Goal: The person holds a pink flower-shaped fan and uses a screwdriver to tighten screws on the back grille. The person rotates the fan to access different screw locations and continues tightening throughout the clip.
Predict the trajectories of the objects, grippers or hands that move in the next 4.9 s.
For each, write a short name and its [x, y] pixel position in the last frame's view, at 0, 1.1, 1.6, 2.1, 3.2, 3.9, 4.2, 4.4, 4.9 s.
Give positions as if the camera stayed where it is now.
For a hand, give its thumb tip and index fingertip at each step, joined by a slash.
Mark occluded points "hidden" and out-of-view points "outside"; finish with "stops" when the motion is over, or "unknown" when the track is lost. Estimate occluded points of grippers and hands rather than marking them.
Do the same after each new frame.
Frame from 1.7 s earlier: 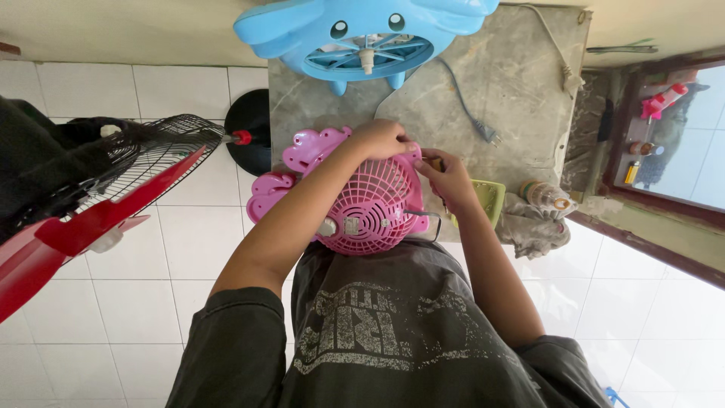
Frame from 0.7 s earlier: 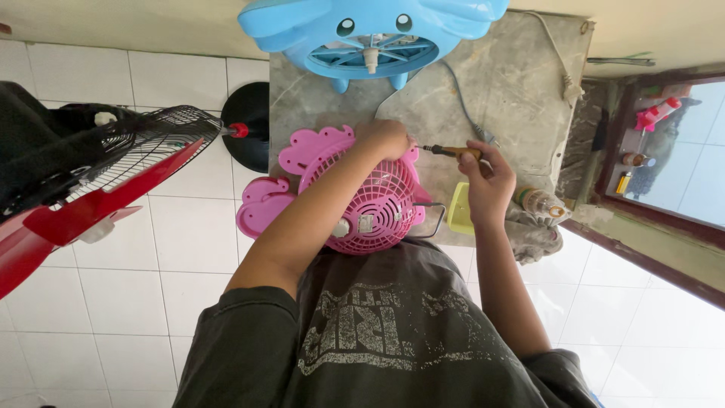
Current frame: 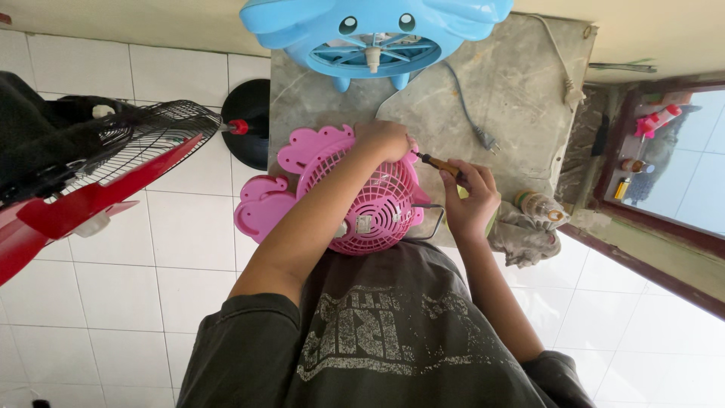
right hand: [445, 171]/[453, 161] [432, 171]/[439, 161] [438, 168]/[443, 159] [437, 164]/[448, 152] [440, 171]/[446, 162] stops

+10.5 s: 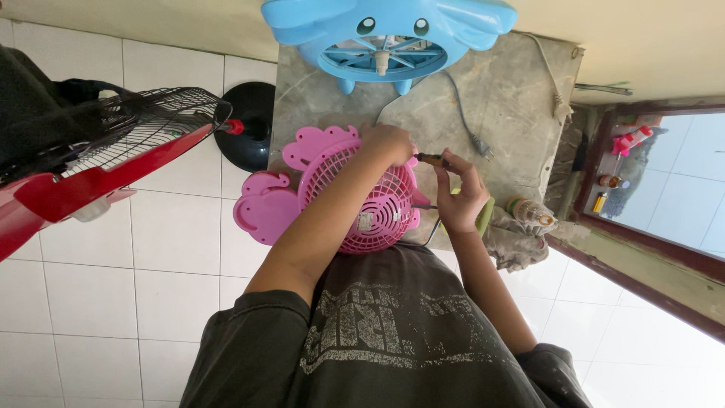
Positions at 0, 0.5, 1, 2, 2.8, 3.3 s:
screwdriver with yellow-brown handle: [436, 161] [433, 162] [436, 164] [432, 168] [443, 166] [455, 165]
right hand: [440, 167]/[447, 159] [434, 169]/[438, 161] [434, 170]/[446, 162] [427, 172]/[436, 163] [446, 173]/[452, 165] [470, 170]/[478, 161]

